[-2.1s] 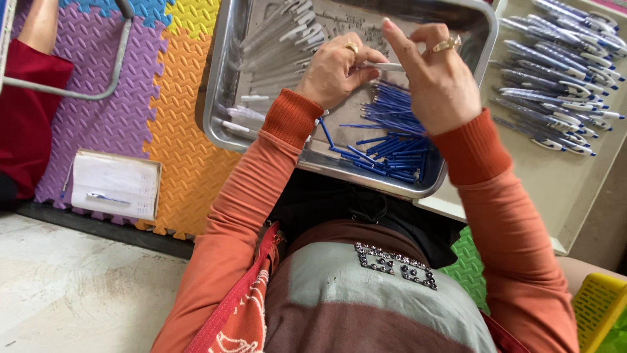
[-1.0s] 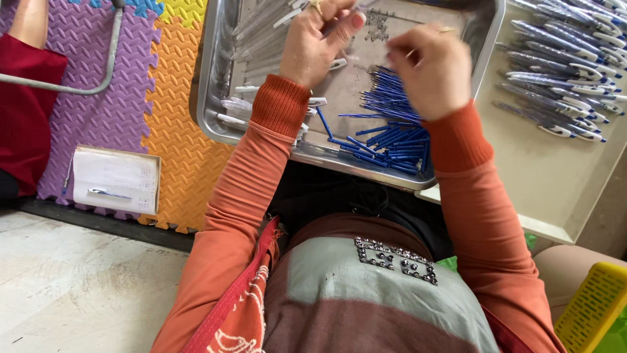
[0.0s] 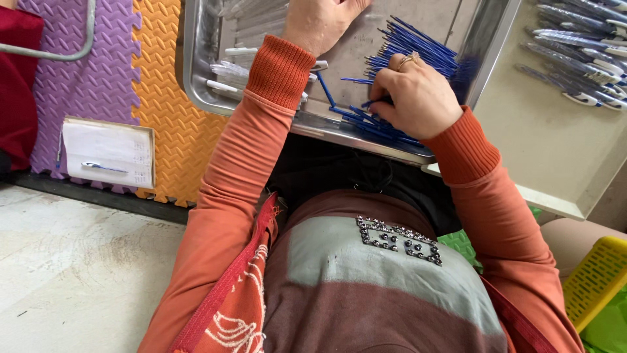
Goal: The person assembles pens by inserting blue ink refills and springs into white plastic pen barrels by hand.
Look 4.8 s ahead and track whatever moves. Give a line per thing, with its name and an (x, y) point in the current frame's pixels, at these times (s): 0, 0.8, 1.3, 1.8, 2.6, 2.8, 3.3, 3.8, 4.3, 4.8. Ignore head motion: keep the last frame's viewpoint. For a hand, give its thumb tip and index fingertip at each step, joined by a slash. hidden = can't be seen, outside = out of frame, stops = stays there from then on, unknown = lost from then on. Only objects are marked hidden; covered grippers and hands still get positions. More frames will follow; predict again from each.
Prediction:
clear pen barrel with white clip: outside (383, 12) (393, 14) (411, 13) (409, 18) (415, 21) outside hidden hidden hidden
clear pen barrel with white clip: hidden hidden hidden hidden hidden hidden hidden hidden (334, 12) (352, 10)
short blue plastic plunger: (374, 102) (449, 25) (470, 14) (466, 11) hidden hidden hidden hidden hidden hidden
left hand: outside/(347, 9) (395, 19)/(405, 7) (405, 22)/(412, 9) (408, 25)/(420, 2) (407, 30)/(416, 16) (412, 27)/(418, 18) outside (296, 11)/(294, 10) (346, 13)/(337, 5) (360, 21)/outside
right hand: (372, 108)/(379, 99) (444, 25)/(444, 17) (478, 10)/(483, 9) (472, 9)/(473, 5) (468, 8)/(469, 20) (470, 9)/(471, 17) outside outside (359, 50)/(365, 51) (418, 2)/outside

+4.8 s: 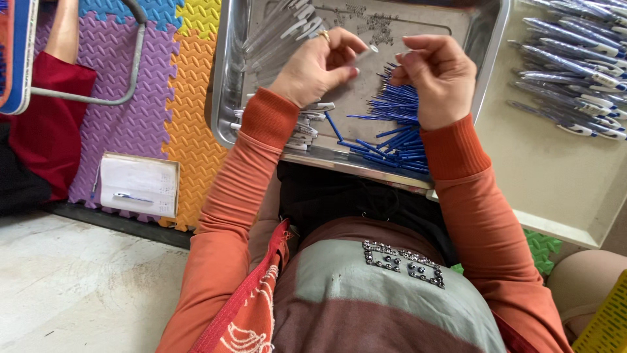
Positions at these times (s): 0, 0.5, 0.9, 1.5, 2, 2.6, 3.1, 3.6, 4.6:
clear pen barrel with white clip: (351, 61) (360, 73) (357, 74) (350, 71) (346, 77) (347, 72) (349, 71) (349, 80) (358, 80)
thin blue ink refill: hidden hidden hidden (414, 98) (412, 81) (403, 57) hidden hidden hidden
left hand: (357, 69)/(365, 51) (366, 71)/(380, 62) (364, 69)/(378, 62) (362, 64)/(374, 57) (363, 70)/(375, 64) (356, 68)/(365, 64) (353, 63)/(360, 59) (363, 75)/(376, 66) (367, 73)/(380, 75)
right hand: (406, 53)/(408, 44) (398, 55)/(409, 56) (389, 65)/(390, 62) (410, 98)/(415, 95) (425, 81)/(428, 80) (434, 60)/(442, 70) (421, 103)/(427, 100) (416, 77)/(407, 71) (398, 60)/(401, 62)

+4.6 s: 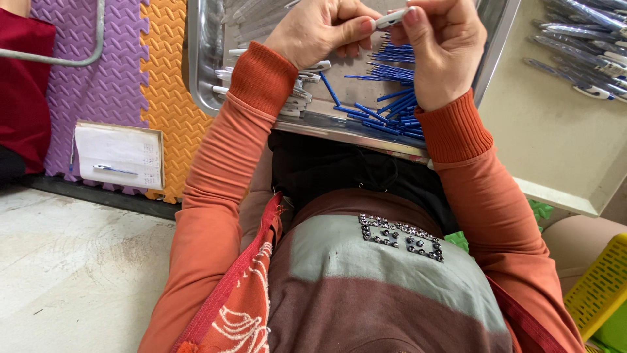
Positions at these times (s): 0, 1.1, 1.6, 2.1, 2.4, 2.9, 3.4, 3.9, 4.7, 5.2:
clear pen barrel with white clip: (372, 25) (391, 21) outside (618, 9) (595, 18) stops
clear pen barrel with white clip: hidden hidden hidden hidden hidden outside outside (357, 4) stops
left hand: (374, 25)/(388, 27) (368, 29)/(384, 24) (366, 10)/(374, 4) outside (300, 27)/(291, 15) outside outside (364, 0)/outside outside (362, 4)/outside
right hand: (411, 6)/(415, 10) outside/(444, 3) outside unknown

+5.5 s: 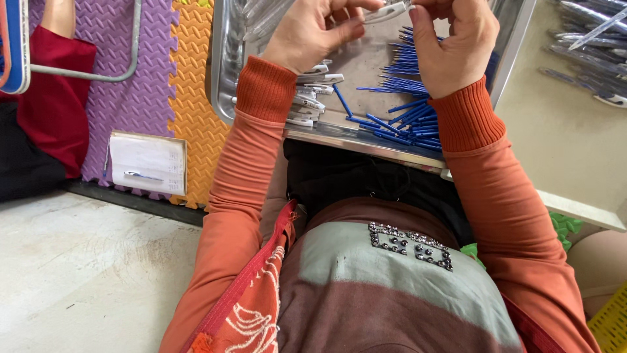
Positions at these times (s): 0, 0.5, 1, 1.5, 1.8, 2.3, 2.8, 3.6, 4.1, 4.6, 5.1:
clear pen barrel with white clip: (372, 17) (366, 17) (365, 18) (366, 26) (368, 33) (371, 38) (375, 43) (376, 46) (379, 26) (380, 32) (379, 32)
thin blue ink refill: hidden hidden (440, 51) (434, 42) (416, 31) hidden hidden hidden hidden hidden hidden
short blue plastic plunger: hidden hidden hidden hidden hidden hidden (422, 105) (423, 51) hidden hidden hidden
left hand: (369, 26)/(380, 9) (362, 23)/(369, 11) (363, 25)/(368, 16) (365, 30)/(378, 18) (367, 37)/(382, 26) (356, 31)/(361, 36) (376, 47)/(385, 40) (376, 46)/(392, 41) (372, 33)/(371, 37) (375, 37)/(378, 34) (375, 36)/(377, 38)
right hand: (419, 7)/(423, 2) (441, 9)/(443, 8) (436, 51)/(443, 48) (438, 40)/(435, 39) (426, 22)/(425, 27) (444, 65)/(444, 72) (430, 98)/(428, 92) (434, 52)/(424, 48) outside/(446, 6) outside/(428, 20) (419, 5)/(413, 23)

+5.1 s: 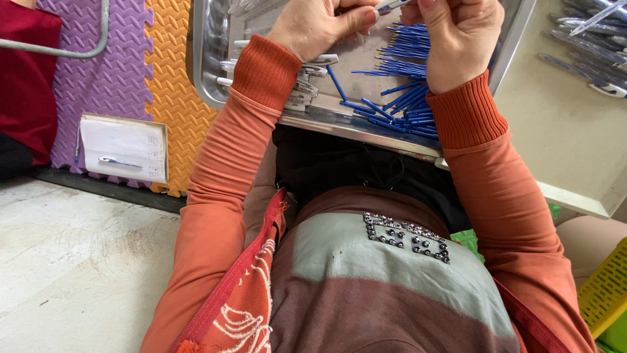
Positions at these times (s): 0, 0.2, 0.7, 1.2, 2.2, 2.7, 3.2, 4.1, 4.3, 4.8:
left hand: (376, 14)/(377, 17) (381, 16)/(383, 12) (379, 21)/(386, 8) (381, 18)/(389, 7) (378, 2)/(382, 11) outside (301, 44)/(294, 37) (314, 37)/(302, 27) (316, 5)/outside outside
right hand: outside/(418, 1) outside outside outside (609, 23)/outside (560, 35)/outside (570, 22)/outside outside outside outside

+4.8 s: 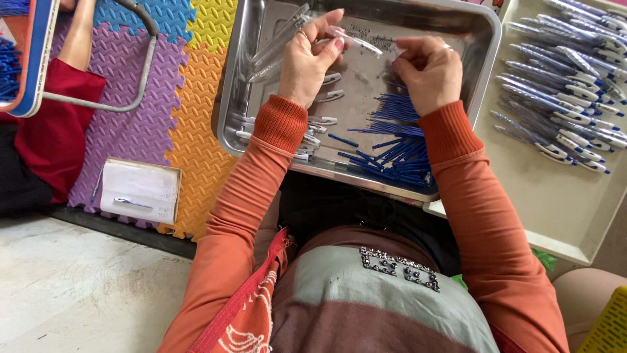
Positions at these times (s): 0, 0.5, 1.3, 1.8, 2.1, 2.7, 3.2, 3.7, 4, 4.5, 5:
clear pen barrel with white clip: (351, 40) (349, 42) (351, 54) (364, 64) (362, 67) (354, 50) (364, 50) (370, 54) (361, 49) stops
small metal spring: hidden (402, 51) (401, 53) (385, 68) (388, 65) (394, 68) (393, 60) (391, 64) hidden hidden hidden
left hand: (341, 40)/(342, 15) (340, 44)/(341, 22) (357, 49)/(358, 40) (381, 79)/(382, 70) (376, 68)/(380, 67) (345, 37)/(352, 29) (357, 47)/(361, 29) (372, 62)/(370, 47) (361, 56)/(360, 46) (359, 58)/(365, 43) (355, 60)/(359, 48)
right hand: (396, 63)/(397, 49) (401, 59)/(405, 41) (405, 54)/(409, 38) (387, 66)/(394, 46) (392, 67)/(395, 48) (400, 71)/(400, 51) (392, 67)/(397, 53) (392, 69)/(396, 59) (408, 75)/(412, 65) (411, 90)/(416, 91) (406, 89)/(409, 85)

